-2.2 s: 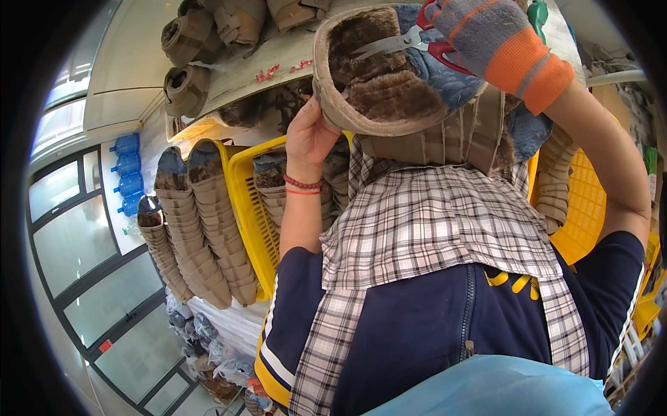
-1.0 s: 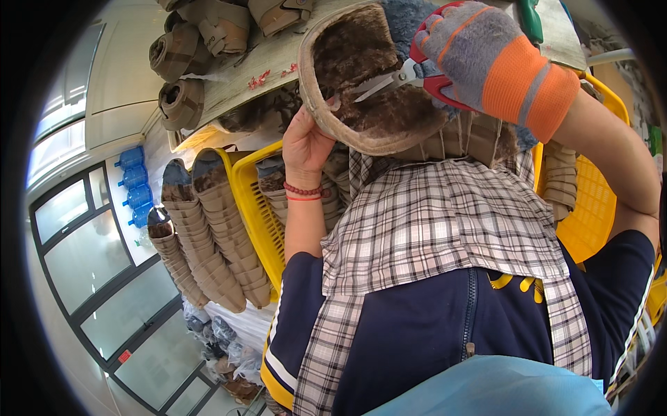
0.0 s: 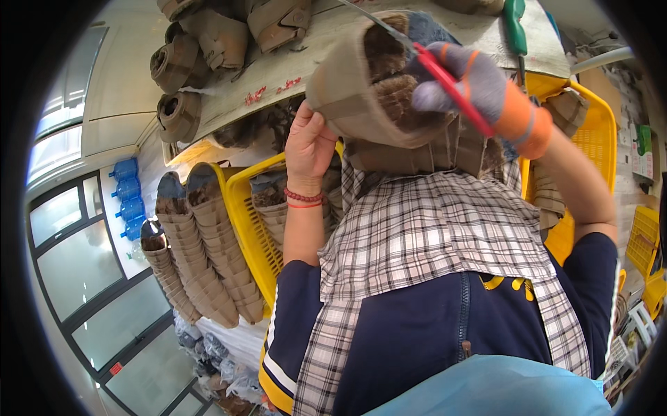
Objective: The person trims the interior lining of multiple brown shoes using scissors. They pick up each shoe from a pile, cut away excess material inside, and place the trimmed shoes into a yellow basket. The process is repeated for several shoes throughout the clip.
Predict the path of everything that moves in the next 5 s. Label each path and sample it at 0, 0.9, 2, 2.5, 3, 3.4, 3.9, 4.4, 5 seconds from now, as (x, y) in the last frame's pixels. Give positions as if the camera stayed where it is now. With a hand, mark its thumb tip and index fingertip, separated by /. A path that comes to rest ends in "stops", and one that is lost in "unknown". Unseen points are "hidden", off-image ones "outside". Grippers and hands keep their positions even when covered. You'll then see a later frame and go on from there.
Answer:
red-handled scissors: (419, 52) (610, 87) (529, 156) (550, 137) (558, 123) (474, 56) (391, 72) (385, 70) (490, 25)
nested stack of brown shoe uppers: (427, 154) (427, 154) (433, 127) (433, 124) (431, 130) (438, 147) stops
brown fur-lined shoe upper: (380, 81) (544, 56) (509, 135) (512, 133) (509, 136) hidden hidden hidden hidden
brown fur-lined shoe upper: hidden outside outside outside (181, 60) (331, 75) (363, 85) (368, 82) (399, 54)
left hand: (317, 114)/(321, 87) (385, 54)/(395, 27) (319, 7)/(312, 1) (177, 7)/(181, 9) (144, 120)/(145, 100) (260, 120)/(269, 101) (283, 113)/(294, 83) (290, 109)/(302, 80) (304, 83)/(320, 57)
right hand: (406, 100)/(416, 69) (590, 91)/(586, 44) (523, 144)/(512, 134) (543, 137)/(534, 130) (547, 130)/(543, 113) (490, 71)/(486, 44) (431, 77)/(420, 45) (420, 73)/(418, 45) (471, 43)/(464, 29)

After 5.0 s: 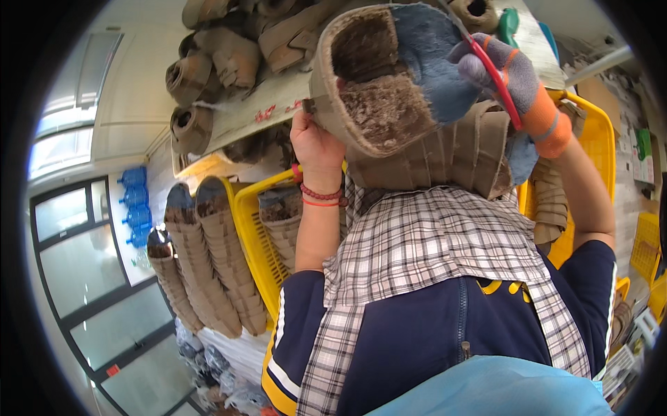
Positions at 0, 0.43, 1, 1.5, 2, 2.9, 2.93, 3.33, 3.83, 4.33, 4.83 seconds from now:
red-handled scissors: (473, 44) (624, 150) (511, 149) (555, 162) (574, 172) (410, 109) (408, 112) (387, 136) (384, 133) (496, 58) (582, 179)
nested stack of brown shoe uppers: (438, 158) (437, 145) (423, 138) (442, 146) (442, 146) (446, 178) (446, 178) (446, 178) (446, 178) (446, 178) (449, 150)
brown fur-lined shoe upper: (391, 78) (578, 131) (504, 146) (520, 156) (524, 161) hidden hidden hidden hidden hidden hidden
brown fur-lined shoe upper: (212, 0) (212, 0) (212, 0) (212, 0) (209, 1) (358, 118) (358, 119) (353, 127) (359, 126) (452, 90) (545, 189)
left hand: (309, 105)/(323, 80) (515, 140)/(524, 116) (487, 160)/(486, 145) (226, 11)/(242, 8) (198, 25)/(210, 12) (296, 149)/(308, 141) (295, 150)/(309, 143) (296, 153)/(312, 148) (298, 151)/(313, 150) (373, 80)/(397, 68) (502, 170)/(517, 154)
right hand: (455, 63)/(451, 50) (580, 145)/(584, 124) (484, 156)/(488, 136) (554, 166)/(532, 157) (573, 176)/(555, 159) (452, 111)/(452, 86) (450, 114)/(449, 88) (426, 122)/(424, 108) (424, 134)/(417, 117) (483, 120)/(484, 67) (552, 190)/(562, 171)

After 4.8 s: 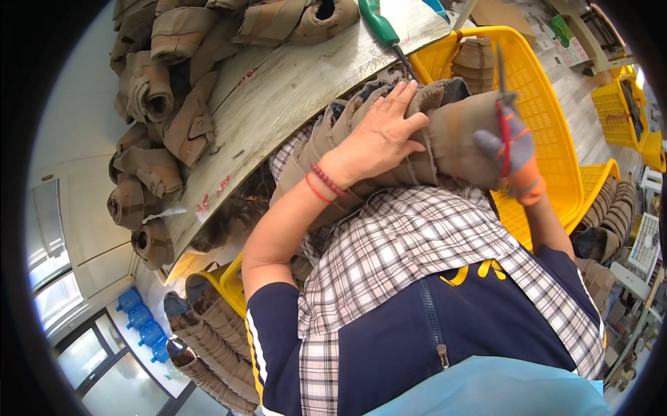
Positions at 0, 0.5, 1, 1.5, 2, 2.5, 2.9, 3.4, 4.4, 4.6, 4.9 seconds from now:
red-handled scissors: (502, 104) (471, 115) (491, 125) (521, 108) (373, 90) (314, 134) (368, 65) (321, 98) (455, 62) (577, 80) (505, 124)
nested stack of brown shoe uppers: (360, 156) (375, 156) (359, 159) (388, 167) (388, 167) (388, 167) (388, 167) (388, 167) (388, 167) (388, 167) (387, 148)
brown fur-lined shoe upper: (469, 137) (454, 128) (462, 128) hidden hidden hidden hidden hidden hidden hidden hidden
brown fur-lined shoe upper: (156, 172) (156, 172) (155, 167) (159, 198) (273, 147) (285, 166) (312, 141) (328, 141) (401, 93) (509, 88) (482, 143)
left hand: (418, 145)/(423, 122) (347, 101)/(342, 82) (184, 177)/(179, 185) (155, 257)/(152, 240) (225, 200)/(229, 184) (239, 204)/(241, 190) (248, 178)/(258, 163) (258, 164)/(268, 151) (320, 64)/(354, 55) (367, 79)/(379, 76) (238, 199)/(249, 200)
right hand: (477, 134)/(479, 109) (456, 137)/(454, 117) (495, 141)/(480, 127) (510, 117)/(501, 105) (410, 92)/(390, 63) (354, 109)/(330, 92) (395, 70)/(383, 45) (352, 78)/(342, 64) (387, 66)/(384, 33) (524, 98)/(526, 74) (482, 140)/(478, 116)

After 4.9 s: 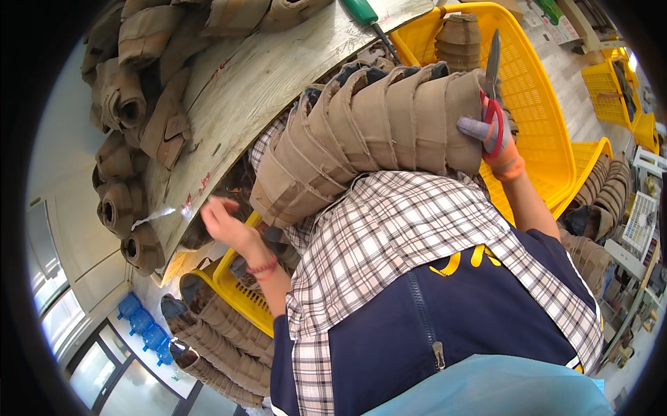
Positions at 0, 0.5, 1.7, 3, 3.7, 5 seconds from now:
red-handled scissors: (490, 99) (460, 88) (483, 83) (276, 95) (233, 155) (507, 80)
nested stack of brown shoe uppers: (365, 130) (350, 135) (340, 147) (294, 200) (294, 200) (354, 149)
brown fur-lined shoe upper: (466, 120) (455, 111) (444, 92) hidden hidden hidden
brown fur-lined shoe upper: (142, 250) (142, 250) (139, 245) (234, 139) (244, 147) (470, 107)
left hand: (216, 198)/(228, 197) (275, 194)/(280, 176) (133, 253)/(126, 277) (211, 210)/(212, 195) (214, 209)/(215, 188) (421, 116)/(435, 93)
right hand: (466, 116)/(461, 92) (440, 120)/(422, 88) (488, 89)/(458, 84) (311, 76)/(280, 58) (261, 127)/(260, 118) (480, 103)/(481, 79)

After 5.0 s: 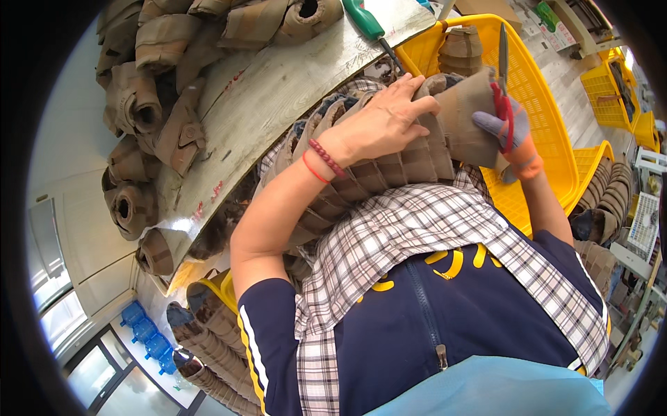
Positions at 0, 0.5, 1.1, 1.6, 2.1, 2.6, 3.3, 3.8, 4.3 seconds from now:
red-handled scissors: (502, 92) (453, 88) (506, 120) (538, 81) (317, 110) (316, 111) (496, 38) (522, 120) (502, 121)
nested stack of brown shoe uppers: (360, 161) (346, 173) (367, 160) (386, 159) (386, 159) (386, 159) (386, 159) (384, 157) (367, 158)
brown fur-lined shoe upper: (469, 120) (433, 106) (469, 116) hidden hidden hidden hidden hidden hidden
brown fur-lined shoe upper: (156, 252) (156, 252) (156, 253) (169, 263) (289, 125) (294, 123) (415, 52) (491, 133) (488, 131)
left hand: (422, 129)/(435, 106) (403, 133)/(417, 108) (169, 254)/(157, 264) (182, 313)/(175, 296) (233, 190)/(241, 163) (238, 184)/(247, 156) (376, 65)/(393, 42) (457, 140)/(472, 126) (255, 251)/(262, 243)
right hand: (477, 115)/(478, 92) (433, 125)/(421, 102) (495, 136)/(497, 119) (530, 73)/(518, 60) (347, 102)/(343, 76) (345, 105)/(349, 82) (480, 22)/outside (503, 134)/(502, 119) (486, 143)/(477, 119)

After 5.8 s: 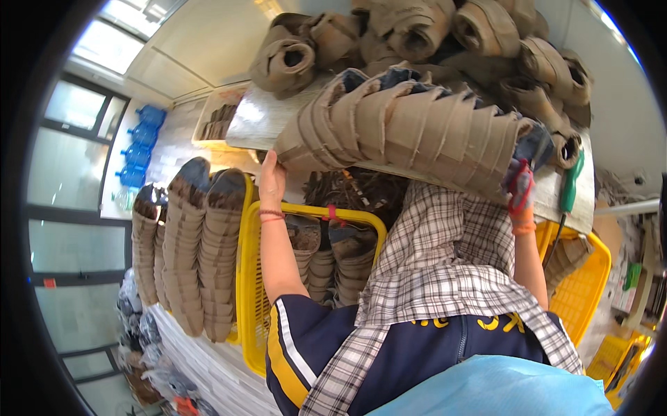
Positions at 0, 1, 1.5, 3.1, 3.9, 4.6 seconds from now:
red-handled scissors: (521, 179) (554, 228) (493, 248) (495, 250) (477, 231) (508, 238)
nested stack of brown shoe uppers: (406, 125) (477, 170) stops
brown fur-lined shoe upper: (285, 64) (351, 114) (434, 217) (435, 229) (446, 227) (450, 233)
left hand: (272, 151)/(277, 143) (279, 157)/(290, 137) (398, 232)/(402, 219) (398, 232)/(406, 224) (438, 205)/(446, 196) (407, 204)/(422, 198)
right hand: (524, 173)/(511, 161) (536, 247)/(547, 221) (511, 260)/(520, 242) (503, 260)/(512, 249) (489, 238)/(494, 227) (491, 261)/(504, 241)

